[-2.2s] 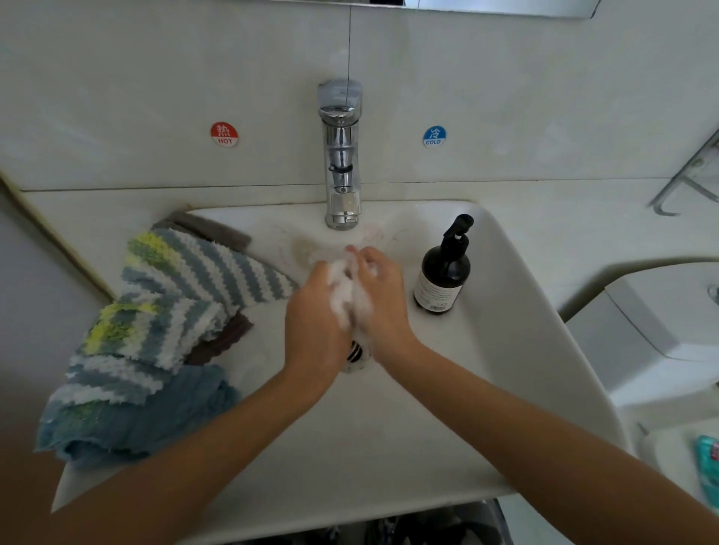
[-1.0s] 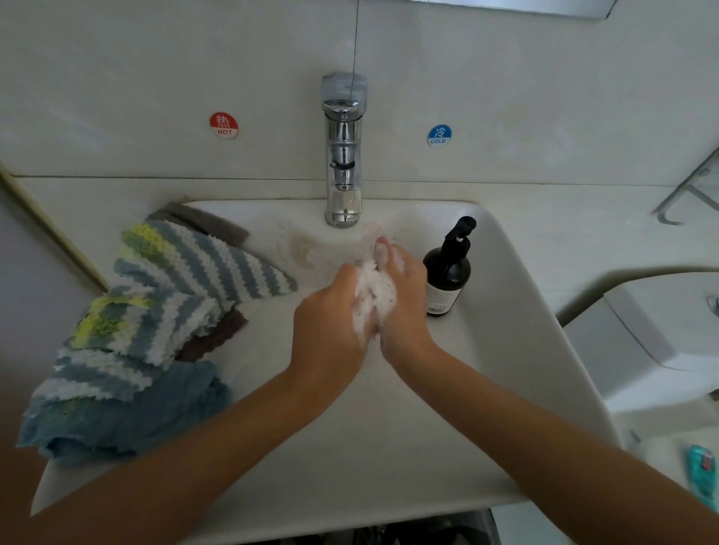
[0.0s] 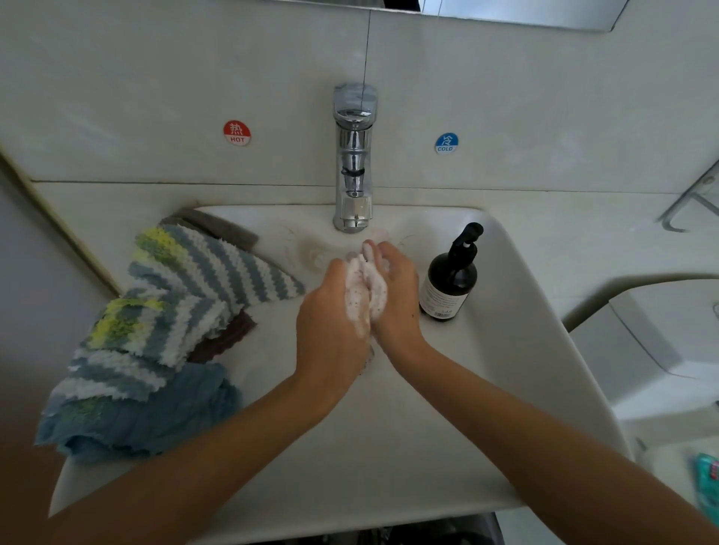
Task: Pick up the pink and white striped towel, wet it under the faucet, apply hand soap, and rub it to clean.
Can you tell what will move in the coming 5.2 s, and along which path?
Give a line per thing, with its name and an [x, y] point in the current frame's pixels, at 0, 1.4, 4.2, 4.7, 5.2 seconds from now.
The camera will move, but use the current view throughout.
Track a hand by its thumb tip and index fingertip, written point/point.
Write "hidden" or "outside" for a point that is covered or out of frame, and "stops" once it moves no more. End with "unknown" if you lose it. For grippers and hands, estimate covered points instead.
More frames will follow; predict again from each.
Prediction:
pink and white striped towel: [362, 283] [342, 276] hidden [361, 292] [375, 289]
left hand: [365, 270]/[359, 281] [318, 240]/[308, 267] unknown
right hand: [362, 246]/[359, 272] [340, 311]/[346, 261] unknown

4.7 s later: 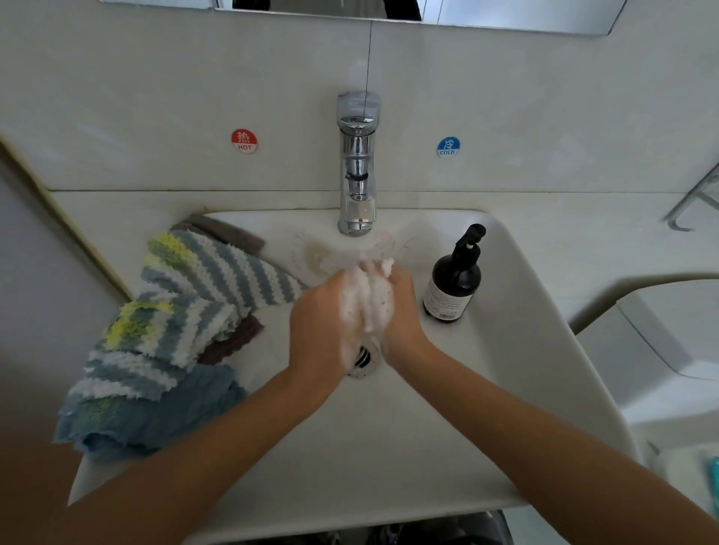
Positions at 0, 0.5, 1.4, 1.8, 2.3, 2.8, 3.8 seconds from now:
pink and white striped towel: [366, 294] [380, 291] [353, 299] [363, 298] [372, 294] [386, 294] [362, 286]
left hand: [350, 298]/[358, 288] [378, 296]/[373, 296] [346, 275]/[352, 287] [356, 290]/[351, 289] [368, 295]/[367, 301] [379, 292]/[373, 289] [333, 240]/[331, 246]

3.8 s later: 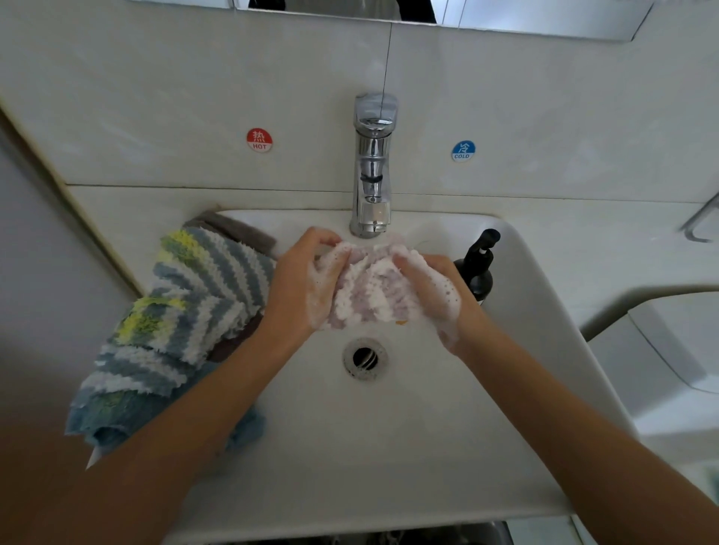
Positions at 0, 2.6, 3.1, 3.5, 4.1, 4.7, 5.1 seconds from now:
pink and white striped towel: [373, 288] hidden [367, 285] [381, 283] [403, 293] [389, 292] [402, 290]

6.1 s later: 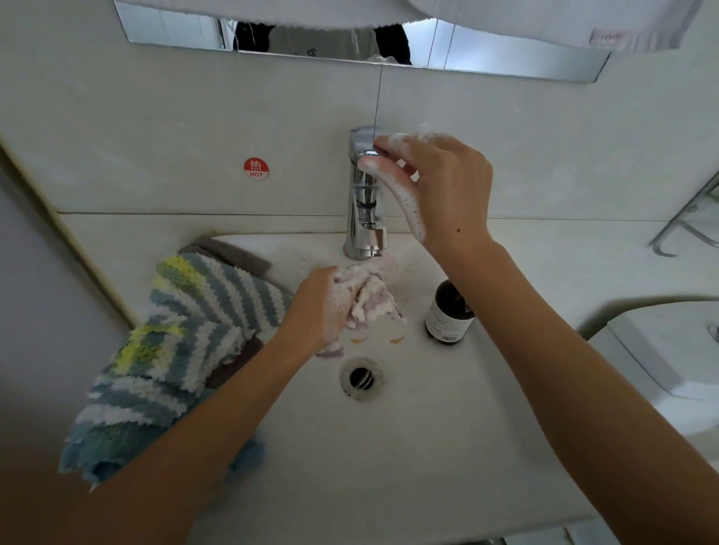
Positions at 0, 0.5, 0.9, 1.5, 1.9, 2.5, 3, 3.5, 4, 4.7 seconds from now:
pink and white striped towel: [366, 299] [377, 304] [384, 314] [378, 313] [367, 307] [361, 311] [366, 301] [372, 304] [377, 307] [369, 311]
left hand: [349, 287]/[355, 300] [360, 293]/[373, 309] [389, 278]/[393, 304] [374, 280]/[376, 294] [362, 263]/[374, 280] [349, 281]/[361, 297] [367, 277]/[373, 286] [352, 276]/[369, 300] [376, 273]/[372, 286] [355, 269]/[367, 297]
right hand: [365, 148]/[379, 144] [364, 124]/[376, 141] [364, 123]/[376, 139] [363, 123]/[376, 133] [371, 269]/[380, 251] [359, 280]/[364, 305] [389, 262]/[377, 287] [359, 273]/[339, 304] [392, 272]/[386, 282] [370, 270]/[353, 287]

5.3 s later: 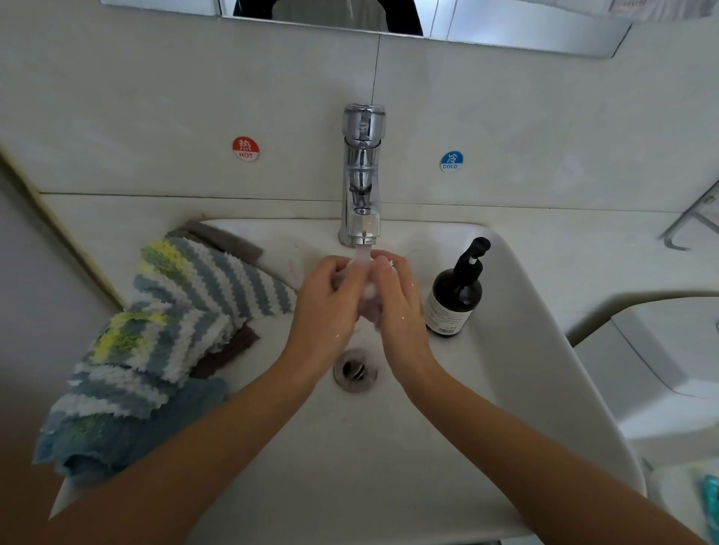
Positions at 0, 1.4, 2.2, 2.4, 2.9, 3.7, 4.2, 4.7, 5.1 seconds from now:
left hand: [364, 254]/[370, 266] [372, 260]/[367, 271] [361, 261]/[362, 272] [359, 261]/[376, 277] [366, 255]/[374, 276] [339, 252]/[356, 284] [352, 250]/[367, 279] [352, 254]/[358, 268] [357, 297]/[368, 259]
right hand: [373, 257]/[360, 251] [376, 265]/[372, 275] [376, 257]/[367, 269] [372, 262]/[358, 294] [375, 253]/[367, 274] [350, 262]/[345, 288] [361, 262]/[352, 284] [356, 254]/[352, 257] [369, 252]/[366, 271]

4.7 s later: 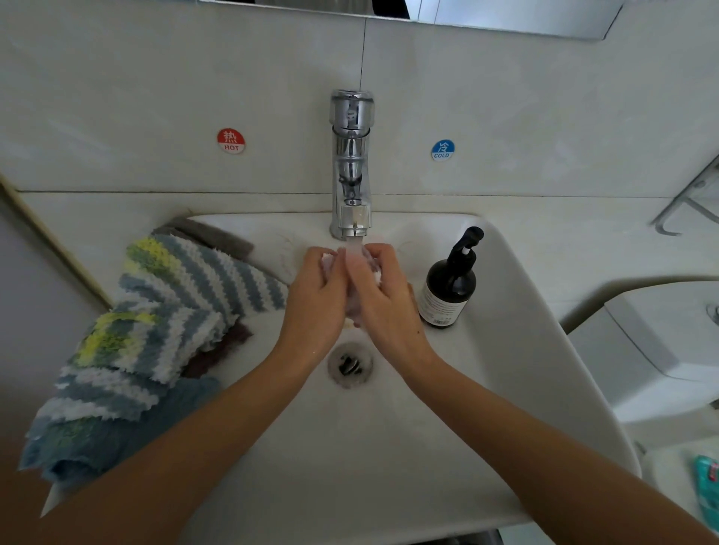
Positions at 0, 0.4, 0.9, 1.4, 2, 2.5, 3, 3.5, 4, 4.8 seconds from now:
pink and white striped towel: [352, 284] [359, 280] [366, 302] [362, 289] [351, 280] [342, 273] [352, 289] [366, 280] [369, 298] [341, 279]
left hand: [344, 247]/[351, 261] [350, 291]/[360, 252] [355, 252]/[368, 281] [352, 255]/[346, 258] [342, 256]/[361, 282] [317, 247]/[315, 243] [342, 262]/[351, 258] [347, 254]/[356, 270] [354, 254]/[380, 281] [324, 278]/[327, 251]
right hand: [348, 247]/[344, 250] [361, 244]/[358, 264] [357, 256]/[354, 291] [372, 252]/[361, 246] [352, 251]/[355, 291] [342, 265]/[362, 240] [352, 253]/[344, 276] [360, 259]/[357, 260] [367, 238]/[367, 277] [365, 246]/[355, 260]

